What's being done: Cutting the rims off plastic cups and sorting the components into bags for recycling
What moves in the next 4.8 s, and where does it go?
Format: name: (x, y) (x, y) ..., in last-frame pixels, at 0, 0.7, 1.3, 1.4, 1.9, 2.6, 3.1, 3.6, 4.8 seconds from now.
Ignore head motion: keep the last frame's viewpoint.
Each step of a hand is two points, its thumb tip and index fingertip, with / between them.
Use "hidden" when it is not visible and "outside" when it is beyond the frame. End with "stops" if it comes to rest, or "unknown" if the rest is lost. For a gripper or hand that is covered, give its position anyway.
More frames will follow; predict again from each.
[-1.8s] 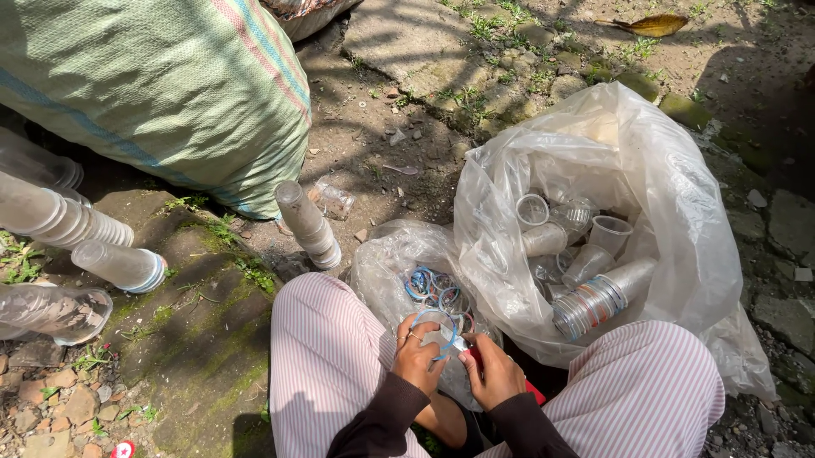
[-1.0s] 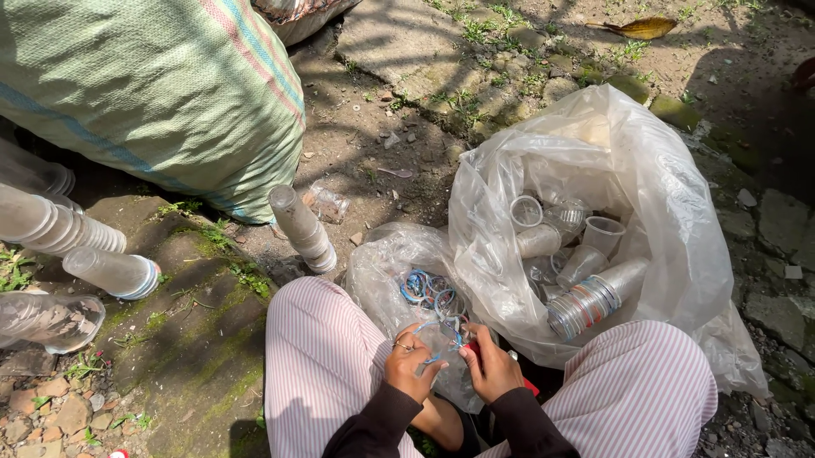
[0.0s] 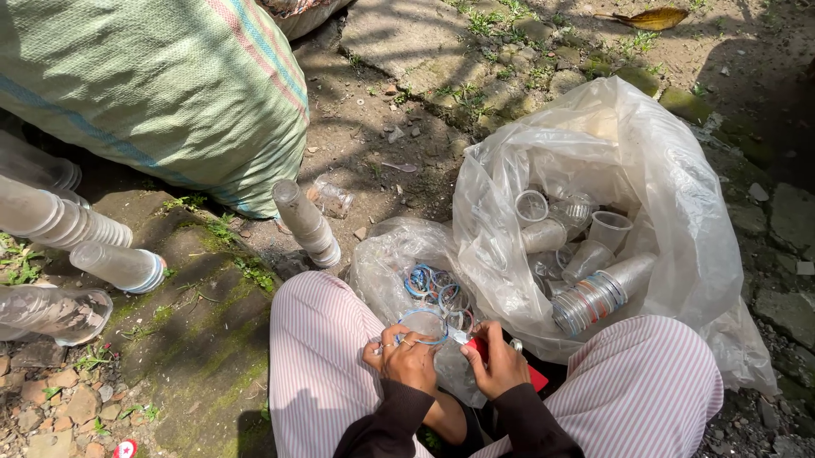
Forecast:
left hand: (436, 348)/(438, 347) (436, 344)/(439, 349) (432, 347)/(440, 346) (436, 346)/(441, 343) (452, 347)/(439, 336) (432, 352)/(440, 344) (439, 341)/(442, 343) stops
right hand: (466, 350)/(480, 331) (459, 353)/(457, 334) (460, 355)/(471, 342) (462, 354)/(469, 340) (462, 355)/(469, 334) (467, 349)/(481, 341) (462, 352)/(473, 341) stops

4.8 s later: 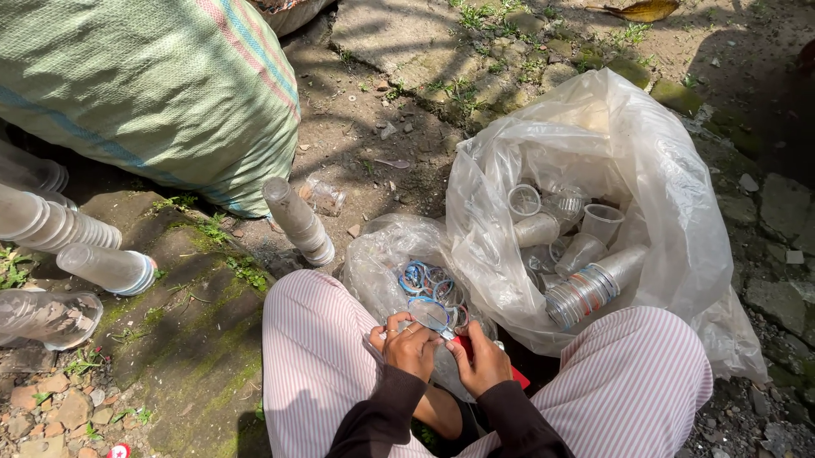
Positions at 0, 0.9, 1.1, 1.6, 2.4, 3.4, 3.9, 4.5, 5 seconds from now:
clear plastic cup: (424, 319) (407, 320) (417, 315) (420, 322) (418, 324) (417, 322) (416, 323) (418, 324) (407, 321)
left hand: (434, 339)/(436, 342) (415, 333)/(417, 330) (421, 336)/(430, 335) (427, 339)/(432, 334) (423, 339)/(433, 336) (429, 341)/(435, 338) (430, 335)/(431, 331) (437, 342)/(439, 345) (419, 335)/(417, 333)
right hand: (452, 345)/(463, 337) (471, 339)/(480, 338) (463, 346)/(468, 338) (452, 351)/(458, 344) (456, 344)/(466, 335) (455, 346)/(462, 336) (451, 349)/(446, 331) (454, 346)/(461, 340) (467, 343)/(482, 336)

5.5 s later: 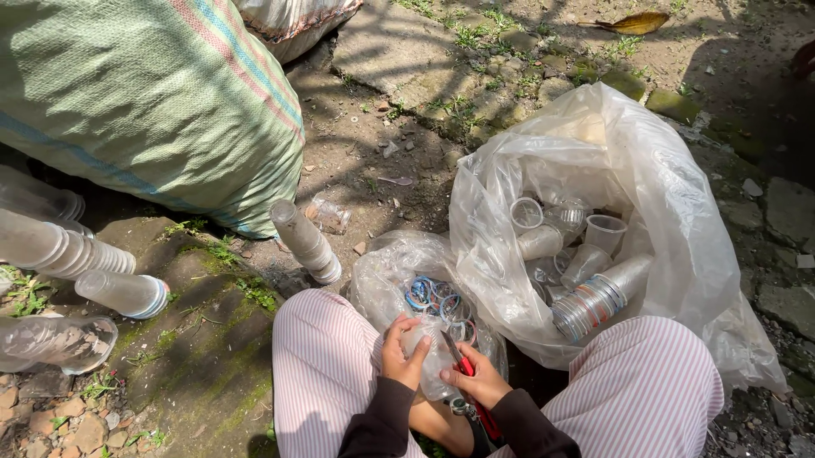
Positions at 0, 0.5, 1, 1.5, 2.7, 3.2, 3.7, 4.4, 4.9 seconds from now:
red-handled utility knife: (469, 371) (540, 367) (594, 393) (583, 360) (558, 347) (569, 363) (583, 353) (511, 367) (491, 366)
clear plastic cup: (430, 358) (329, 251) (291, 212) (297, 225) (293, 214) stops
clear plastic cup: hidden hidden hidden hidden (573, 296) (565, 300) (500, 289) (467, 343) (453, 366)
stack of plastic cups with colored rims: (600, 298) (600, 298) (600, 298) (600, 298) (626, 271) (626, 275) (618, 275) (605, 284) (605, 284)
left hand: (430, 344)/(420, 325) (343, 269)/(313, 260) (291, 207)/(274, 192) (308, 226)/(286, 197) (567, 302)/(563, 308) (569, 314)/(562, 319) (476, 297)/(481, 293) (447, 330)/(448, 323) (438, 337)/(442, 338)
right hand: (444, 376)/(440, 351) (542, 328)/(539, 337) (632, 364)/(626, 365) (594, 331)/(593, 333) (587, 318)/(584, 309) (596, 309)/(582, 327) (605, 303)/(607, 323) (476, 379)/(488, 341) (479, 369)/(485, 360)

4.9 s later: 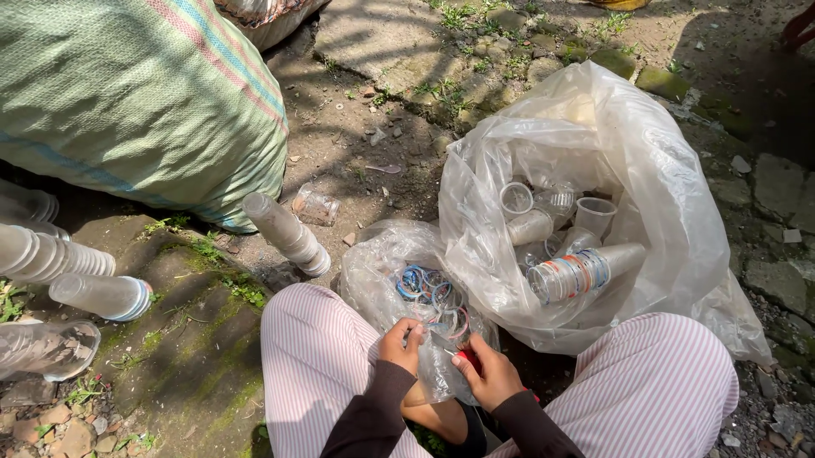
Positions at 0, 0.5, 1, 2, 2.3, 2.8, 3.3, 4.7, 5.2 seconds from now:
red-handled utility knife: (471, 359) (472, 359) (477, 367) (495, 360) (493, 365) (497, 361) (491, 360) (487, 358) (479, 355)
clear plastic cup: (433, 360) (426, 352) (426, 348) (432, 355) (436, 346) (435, 336) stops
left hand: (418, 332)/(422, 333) (422, 335)/(424, 337) (422, 336)/(423, 341) (421, 340)/(418, 341) (442, 360)/(444, 356) (443, 354)/(444, 349) (450, 348)/(445, 335) (436, 345)/(441, 335) (442, 347)/(445, 347)
right hand: (459, 362)/(465, 353) (459, 360)/(467, 352) (455, 360)/(465, 353) (457, 355)/(456, 343) (463, 351)/(462, 331) (464, 345)/(461, 322) (462, 343)/(458, 320) (461, 346)/(462, 315) (460, 350)/(456, 322)

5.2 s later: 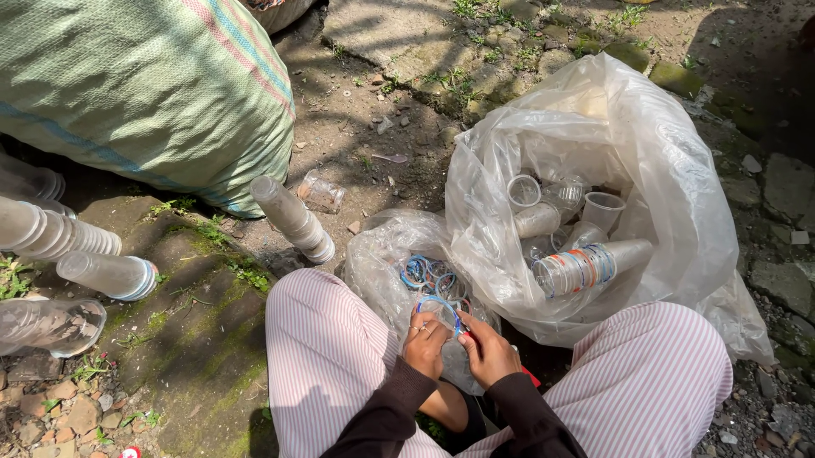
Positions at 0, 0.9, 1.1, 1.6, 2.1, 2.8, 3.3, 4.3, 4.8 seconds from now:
clear plastic cup: (437, 322) (437, 324) (435, 320) (433, 322) (433, 321) (452, 330) (433, 315) (435, 321) (436, 325)
blue plastic cup rim: (438, 316) (438, 318) (436, 314) (433, 315) (433, 315) (455, 326) (433, 308) (436, 316) (439, 320)
left hand: (447, 336)/(451, 336) (443, 340)/(446, 336) (445, 337)/(451, 329) (441, 338)/(445, 335) (442, 338)/(449, 338) (464, 356)/(461, 339) (437, 335)/(441, 327) (438, 341)/(446, 330) (438, 344)/(447, 334)
right hand: (465, 340)/(462, 313) (468, 336)/(458, 310) (467, 338)/(458, 312) (465, 337)/(457, 313) (462, 340)/(456, 314) (473, 329)/(474, 330) (467, 346)/(473, 340) (462, 343)/(472, 342) (466, 339)/(477, 332)

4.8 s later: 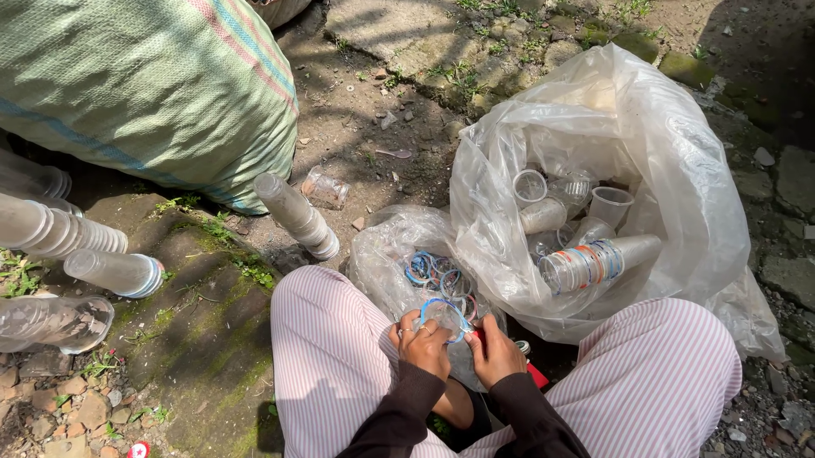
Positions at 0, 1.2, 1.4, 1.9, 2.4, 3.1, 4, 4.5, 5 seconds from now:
red-handled utility knife: (486, 343) (475, 341) (471, 340) (478, 342) (471, 342) (472, 343) (471, 341) (488, 325) (480, 341)
clear plastic cup: (441, 324) (436, 328) (433, 323) (441, 329) (434, 321) (429, 321) (433, 319) (435, 322) (439, 341)
blue plastic cup rim: (443, 319) (440, 326) (434, 316) (446, 325) (434, 314) (431, 316) (434, 314) (476, 283) (426, 272)
left hand: (442, 343)/(451, 333) (440, 340)/(449, 340) (437, 335)/(443, 327) (448, 343)/(459, 335) (441, 330)/(443, 334) (439, 333)/(446, 330) (442, 337)/(443, 339) (443, 343)/(442, 340) (419, 316)/(420, 325)
right hand: (470, 338)/(481, 331) (466, 343)/(457, 316) (466, 340)/(460, 318) (470, 340)/(465, 318) (465, 345)/(460, 324) (465, 345)/(459, 318) (464, 342)/(459, 313) (483, 323)/(477, 307) (447, 360)/(453, 319)

